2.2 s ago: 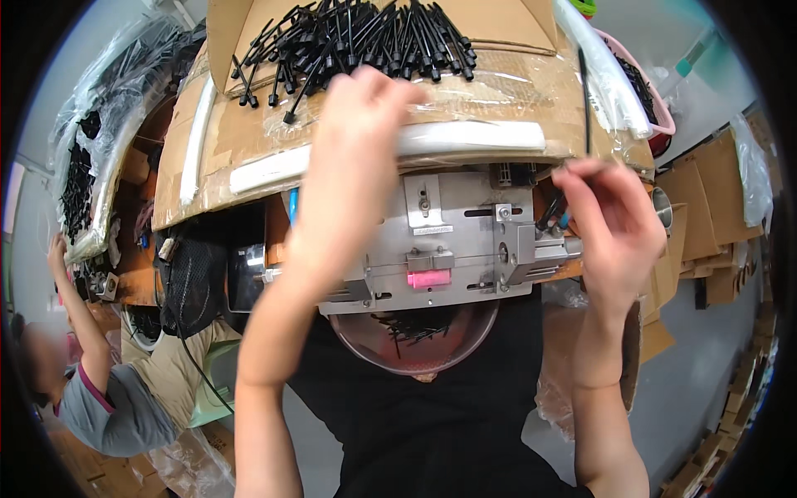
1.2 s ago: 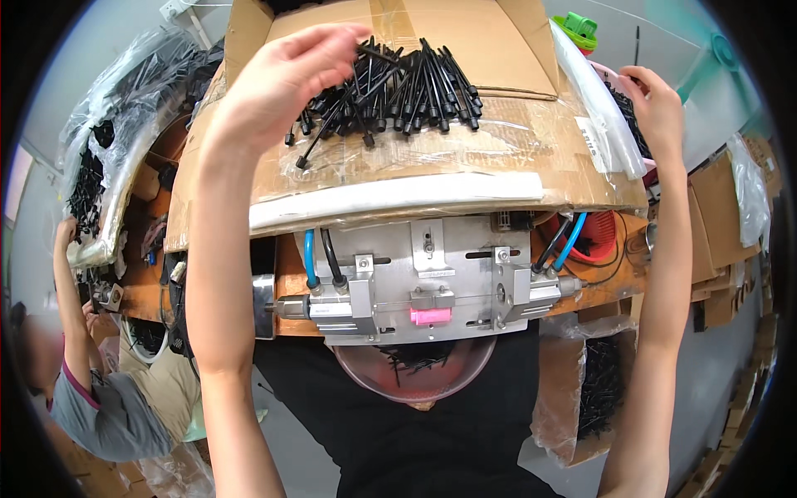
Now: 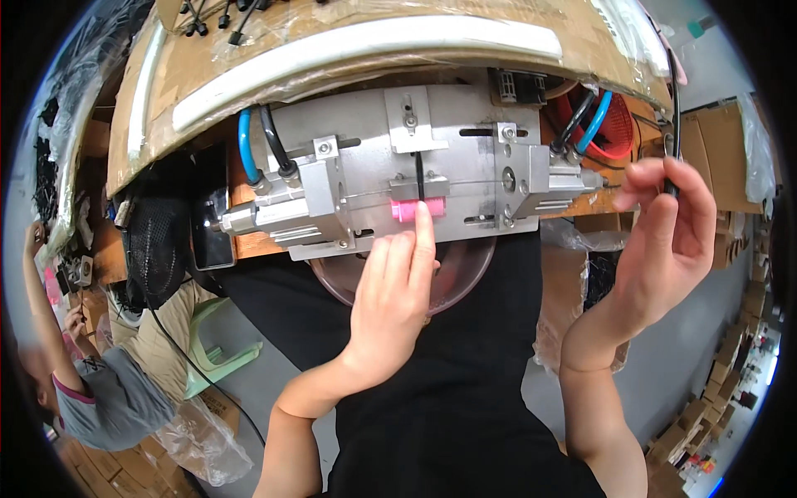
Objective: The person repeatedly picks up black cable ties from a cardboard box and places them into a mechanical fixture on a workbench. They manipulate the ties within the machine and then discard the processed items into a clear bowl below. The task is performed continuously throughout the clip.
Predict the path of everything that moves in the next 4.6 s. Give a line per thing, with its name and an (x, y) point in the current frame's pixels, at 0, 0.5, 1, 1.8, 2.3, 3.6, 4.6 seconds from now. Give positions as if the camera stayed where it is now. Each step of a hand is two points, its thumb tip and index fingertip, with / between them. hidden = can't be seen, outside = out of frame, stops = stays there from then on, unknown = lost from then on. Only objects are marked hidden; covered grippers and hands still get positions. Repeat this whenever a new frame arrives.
black cable tie: (675, 124) (468, 205) (423, 201) hidden hidden hidden hidden
black cable tie: hidden hidden hidden outside hidden (428, 210) hidden
black cable tie: hidden hidden hidden outside outside (474, 208) hidden
left hand: (425, 266)/(428, 202) (418, 275)/(411, 205) (364, 249)/(358, 160) (309, 14)/outside outside (329, 65)/(331, 12) (427, 263)/(420, 209)
right hand: (657, 194)/(665, 151) (456, 260)/(468, 212) (429, 267)/(423, 212) outside unknown

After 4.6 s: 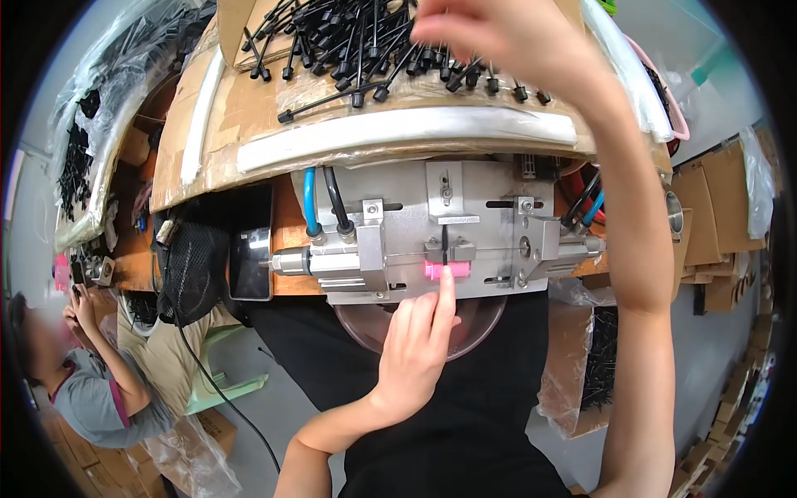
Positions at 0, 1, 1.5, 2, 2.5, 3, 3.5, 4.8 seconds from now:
black cable tie: (321, 102) (322, 112) (449, 248) (446, 274) hidden hidden hidden hidden
black cable tie: hidden (498, 92) (498, 92) (508, 65) (436, 228) (446, 247) hidden hidden
black cable tie: hidden hidden hidden hidden hidden (618, 85) (450, 261) hidden
left hand: (449, 316)/(449, 269) (278, 148)/(288, 121) (443, 314)/(453, 267) (477, 99)/(488, 80) (427, 313)/(436, 251) (442, 314)/(451, 263) (511, 84)/(504, 73) (498, 89)/(487, 73)
right hand: (430, 42)/(430, 30) (455, 315)/(456, 264) (551, 47)/(551, 23) (445, 321)/(453, 282) (543, 119)/(566, 97) (601, 158)/(598, 142) (440, 313)/(450, 270) (448, 317)/(450, 274)

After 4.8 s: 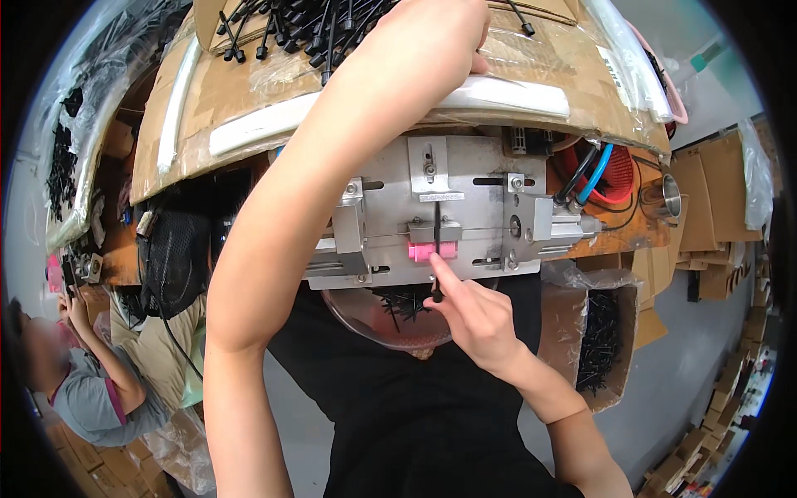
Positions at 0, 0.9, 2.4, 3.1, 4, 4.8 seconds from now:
black cable tie: hidden hidden hidden (456, 57) (408, 46) hidden
left hand: (485, 58)/(474, 43) (417, 307)/(438, 248) (361, 86)/(374, 70) (402, 70)/(402, 58) (368, 75)/(371, 58) (456, 40)/(464, 13)
right hand: (436, 300)/(437, 255) (562, 16)/(556, 10) (458, 0)/outside (450, 43)/(466, 40) (595, 22)/(586, 8) (662, 34)/(661, 23)

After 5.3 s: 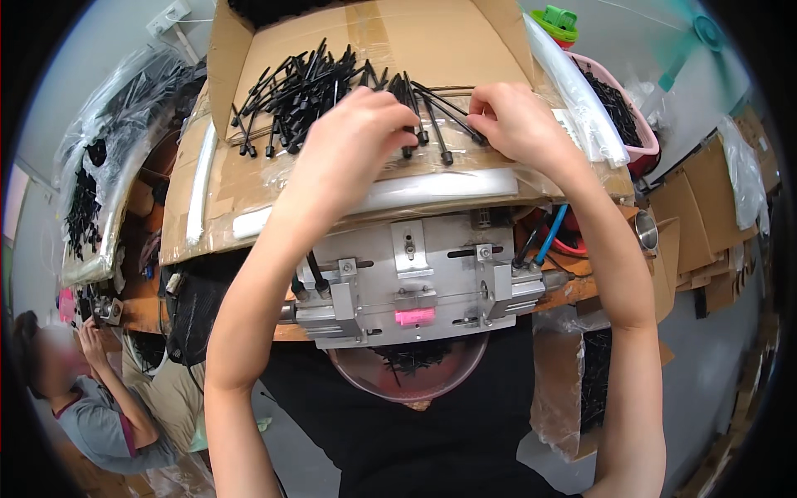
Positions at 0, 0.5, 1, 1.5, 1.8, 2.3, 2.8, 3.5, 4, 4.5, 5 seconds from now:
black cable tie: (406, 131) (317, 187) (418, 293) (423, 316) hidden hidden hidden hidden hidden hidden hidden
black cable tie: (450, 115) (466, 54) (568, 154) (431, 310) (419, 307) hidden hidden hidden hidden hidden hidden
black cable tie: hidden (385, 147) (385, 147) (385, 147) (385, 147) (403, 140) (394, 286) (419, 315) hidden hidden hidden
black cable tie: hidden hidden hidden hidden hidden hidden (554, 142) (439, 314) (416, 314) hidden hidden
black cable tie: hidden hidden hidden hidden hidden hidden (386, 150) (386, 150) (386, 150) (375, 264) (411, 296)
left hand: (405, 139)/(411, 119) (324, 247)/(322, 220) (410, 358)/(419, 309) (394, 367)/(379, 312) (386, 367)/(369, 312) (360, 168)/(363, 155) (400, 354)/(398, 306) (405, 364)/(393, 308) (372, 237)/(384, 196) (385, 339)/(384, 292) (412, 356)/(415, 311)
right hand: (470, 113)/(477, 111) (505, 73)/(505, 63) (615, 199)/(598, 161) (435, 357)/(432, 320) (426, 357)/(416, 317) (453, 126)/(442, 121) (560, 180)/(555, 154) (436, 360)/(437, 321) (444, 315)/(438, 282) (469, 108)/(454, 102) (487, 315)/(505, 278)

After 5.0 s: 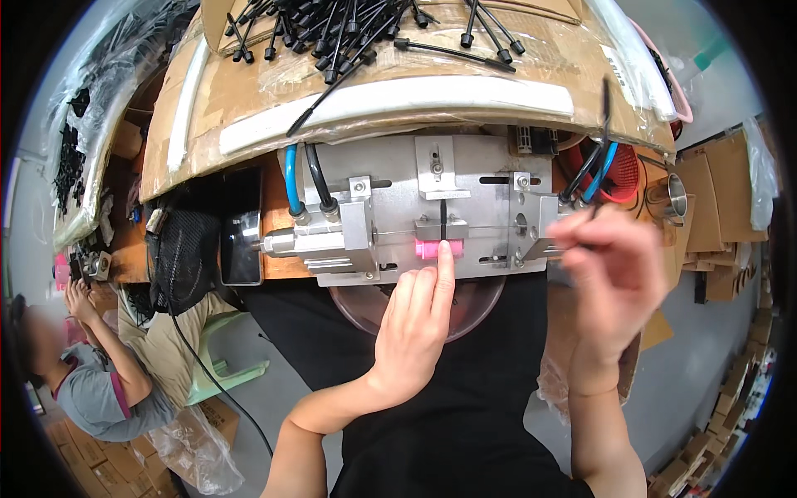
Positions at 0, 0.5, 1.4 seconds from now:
black cable tie: (605, 137) (451, 241) hidden
black cable tie: (472, 20) (472, 20) (433, 7)
left hand: (434, 298)/(446, 245) (403, 302)/(413, 239) (359, 241)/(365, 188)
right hand: (550, 256)/(580, 211) (447, 298)/(452, 247) (450, 22)/(456, 10)

